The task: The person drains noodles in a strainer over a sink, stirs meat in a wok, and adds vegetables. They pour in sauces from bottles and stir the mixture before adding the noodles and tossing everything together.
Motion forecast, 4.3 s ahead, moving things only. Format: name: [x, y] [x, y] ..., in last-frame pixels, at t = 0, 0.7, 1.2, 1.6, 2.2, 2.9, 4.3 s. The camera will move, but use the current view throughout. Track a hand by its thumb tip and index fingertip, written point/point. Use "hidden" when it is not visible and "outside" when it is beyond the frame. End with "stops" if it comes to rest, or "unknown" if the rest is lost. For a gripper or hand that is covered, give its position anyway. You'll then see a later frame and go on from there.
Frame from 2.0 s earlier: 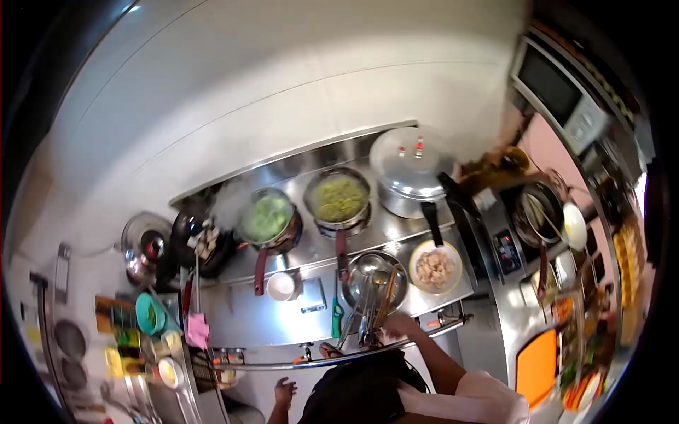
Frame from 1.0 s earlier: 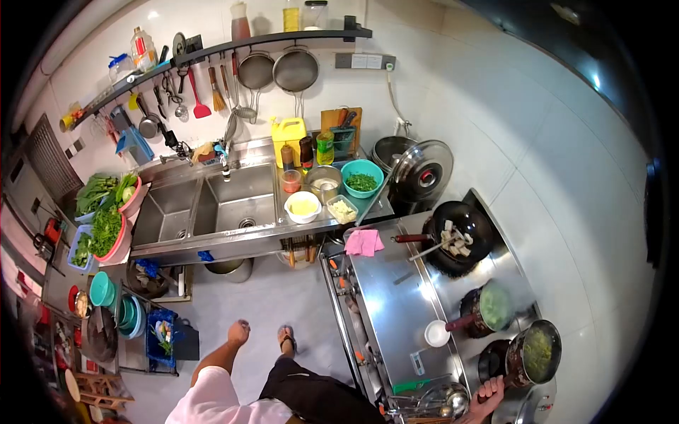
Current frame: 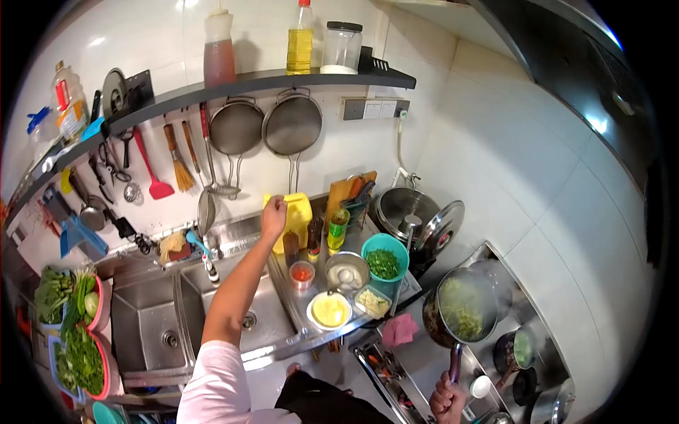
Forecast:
saucepan with dark red handle: [463, 307] [437, 303] [430, 287] [400, 270] [191, 302] [146, 293] [206, 309]
large wire mesh strainer: [292, 125] [275, 130] [260, 126] [263, 241] [120, 337] [123, 322] [135, 304]
left hand: [285, 200]/[282, 197] [261, 171]/[259, 172] [260, 195]/[255, 192] [250, 321]/[242, 311] [157, 373]/[158, 377] [146, 354]/[148, 356] [148, 348]/[151, 349]
right hand: [450, 380]/[449, 378] [400, 366]/[400, 362] [402, 361]/[405, 367] [393, 360]/[395, 356] [208, 368]/[214, 366] [160, 335]/[161, 328] [182, 362]/[185, 362]

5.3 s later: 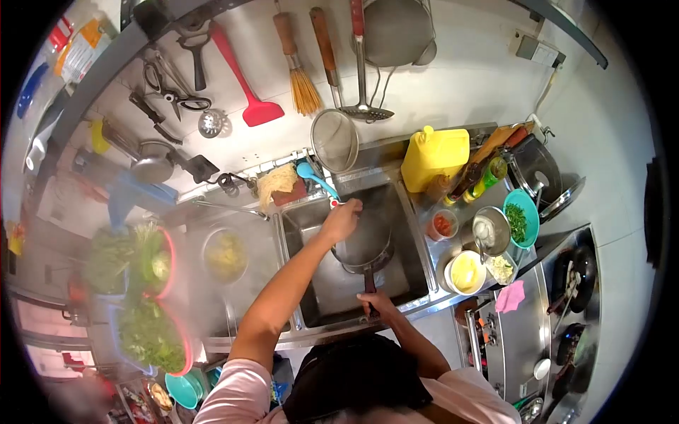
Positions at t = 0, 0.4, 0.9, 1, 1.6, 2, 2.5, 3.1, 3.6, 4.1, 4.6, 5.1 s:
saucepan with dark red handle: [364, 244] [371, 242] [339, 256] [344, 248] [344, 244] [341, 251] [339, 254] [346, 259] [337, 264] [297, 300] [199, 288] [191, 268]
left hand: [353, 214]/[357, 208] [277, 290]/[283, 282] [266, 319]/[269, 308] [264, 320]/[267, 310] [252, 334]/[252, 327] [238, 340]/[233, 334] [254, 302]/[251, 290] [348, 218]/[353, 205] [339, 228]/[340, 225] [237, 313]/[224, 304] [237, 321]/[229, 317] [226, 325]/[223, 322]
right hand: [359, 294]/[367, 302] [368, 294]/[375, 300] [359, 301]/[365, 305] [357, 294]/[363, 298] [359, 298]/[364, 299] [359, 304]/[364, 306] [349, 306]/[355, 310] [356, 312]/[361, 313] [354, 316]/[360, 318] [329, 366]/[333, 363] [225, 324]/[229, 329] [221, 310]/[225, 316]

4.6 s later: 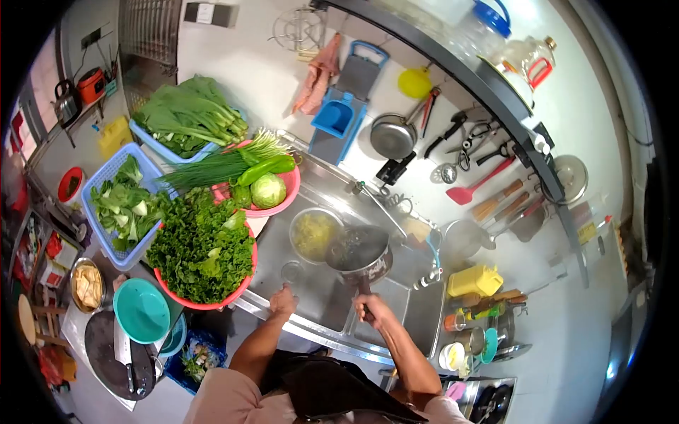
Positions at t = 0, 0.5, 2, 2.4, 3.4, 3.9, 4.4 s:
saucepan with dark red handle: [360, 253] [352, 231] [416, 300] [461, 360] outside outside outside
left hand: [295, 295]/[286, 286] [289, 292]/[282, 287] [300, 294]/[287, 278] [303, 297]/[290, 269] [384, 409]/[384, 404] [406, 419]/[406, 416] [401, 421]/[398, 417]
right hand: [356, 297]/[362, 303] [346, 282]/[350, 290] [396, 361]/[397, 363] [421, 409]/[421, 411] outside outside outside

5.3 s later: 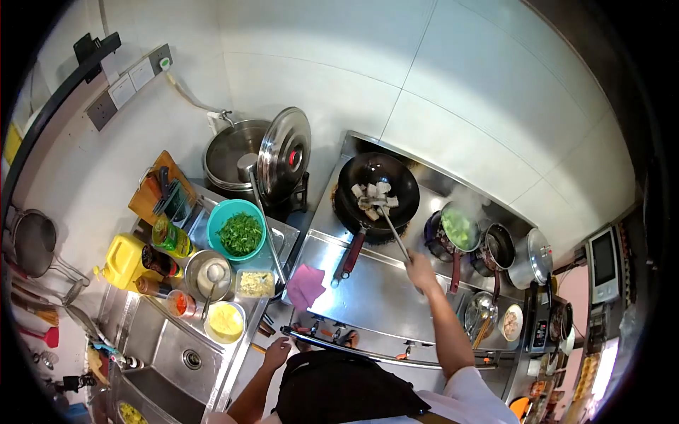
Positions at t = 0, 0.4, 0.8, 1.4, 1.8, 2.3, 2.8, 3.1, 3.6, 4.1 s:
long-handled metal wok ladle: [393, 229] [395, 223] [392, 224] [402, 224] [411, 225] [404, 228] [400, 231] [390, 231] [404, 231] [393, 226]
left hand: [291, 343]/[287, 337] [311, 336]/[309, 330] [323, 337]/[323, 330] [314, 335]/[311, 328] [313, 337]/[311, 331] [321, 337]/[321, 331] [325, 335]/[325, 331] [250, 309]/[256, 308] [165, 291]/[168, 294] [160, 278]/[144, 278]
right hand: [406, 260]/[405, 249] [406, 246]/[407, 243] [403, 246]/[405, 241] [418, 248]/[418, 244] [426, 252]/[427, 248] [426, 255]/[426, 249] [418, 255]/[420, 252] [410, 258]/[408, 247] [426, 267]/[426, 255] [414, 258]/[416, 249]

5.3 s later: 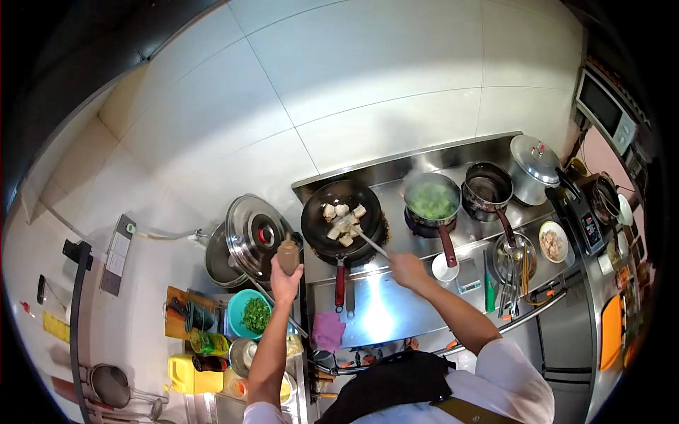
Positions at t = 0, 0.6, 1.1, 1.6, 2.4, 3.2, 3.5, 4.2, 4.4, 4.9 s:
long-handled metal wok ladle: [371, 243] [399, 224] [395, 228] [378, 237] [352, 230] [337, 237] [352, 232] [354, 232] [339, 241] [357, 238]
brown sauce squeeze bottle: [287, 255] [289, 246] [308, 253] [292, 265] [189, 407] [206, 393] [208, 385] stops
left hand: [301, 264]/[281, 251] [307, 236]/[302, 232] [312, 259]/[303, 251] [308, 269]/[279, 263] [199, 401]/[185, 408] [211, 385]/[199, 390] [215, 378]/[203, 384] [224, 399]/[208, 406] [225, 398]/[208, 403] [215, 396]/[200, 402]
right hand: [393, 265]/[391, 258] [423, 260]/[424, 246] [420, 259]/[420, 245] [414, 242]/[415, 240] [376, 237]/[375, 241] [362, 245]/[361, 242] [377, 228]/[380, 229] [375, 213]/[377, 221] [361, 230]/[363, 238] [381, 230]/[386, 234]

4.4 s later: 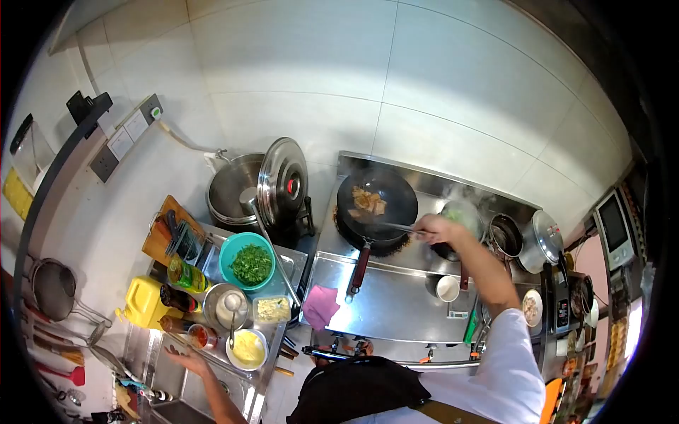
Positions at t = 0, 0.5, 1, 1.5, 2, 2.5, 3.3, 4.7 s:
long-handled metal wok ladle: [389, 225] [407, 229] [389, 214] [404, 221] [395, 217] [393, 231] [377, 247] [377, 247]
left hand: [186, 345]/[163, 346] [185, 345]/[162, 346] [209, 336]/[185, 330] [260, 328]/[240, 314] [319, 331]/[314, 318] [339, 349]/[340, 340] [347, 355]/[354, 346] outside
right hand: [413, 224]/[413, 232] [430, 233]/[434, 237] [420, 233]/[417, 227] [431, 242]/[429, 234] [411, 249]/[412, 243] [414, 262]/[415, 256] [381, 286]/[386, 276] [299, 420]/[296, 414]

